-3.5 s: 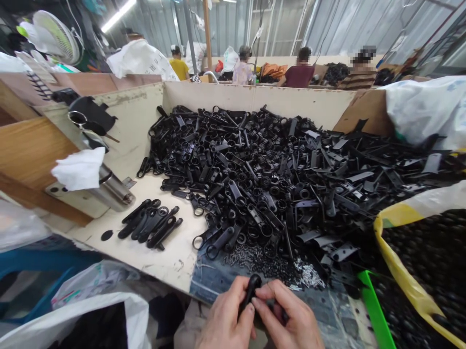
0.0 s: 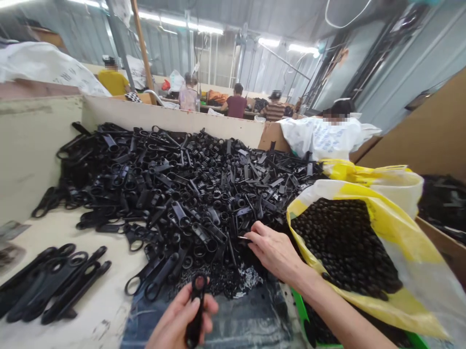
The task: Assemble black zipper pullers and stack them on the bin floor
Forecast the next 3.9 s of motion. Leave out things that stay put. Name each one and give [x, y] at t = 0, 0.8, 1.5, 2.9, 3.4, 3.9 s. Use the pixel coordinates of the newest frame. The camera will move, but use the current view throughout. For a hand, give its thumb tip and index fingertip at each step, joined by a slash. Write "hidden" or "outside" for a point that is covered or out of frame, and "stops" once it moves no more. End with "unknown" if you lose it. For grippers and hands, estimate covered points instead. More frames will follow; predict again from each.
black ring-ended zipper puller: hidden [194, 306] [201, 310] [206, 334] [205, 327] [205, 332]
thin metal pick tool: [245, 238] hidden hidden [230, 332] [232, 327] [234, 322]
right hand: [254, 239]/[247, 240] [203, 306]/[201, 305] [208, 311]/[203, 311] [208, 333]/[208, 341] [202, 331]/[202, 338] [198, 332]/[198, 347]

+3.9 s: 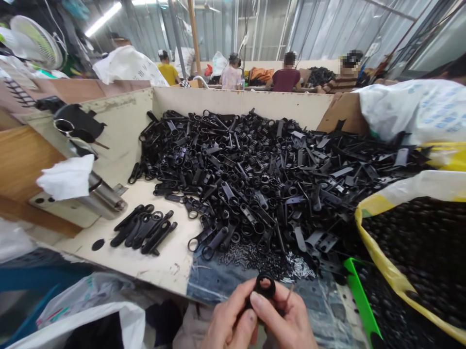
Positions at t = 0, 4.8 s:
black ring-ended zipper puller: [257, 296] [149, 241]

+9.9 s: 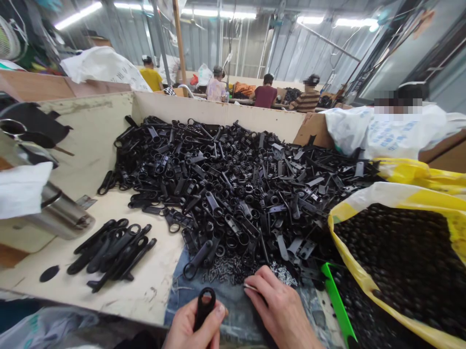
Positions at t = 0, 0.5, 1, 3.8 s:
thin metal pick tool: [251, 288] [264, 300] [262, 307] hidden
right hand: [250, 281]/[245, 288] [244, 297]/[237, 307] [240, 303]/[233, 315] [239, 322]/[226, 318]

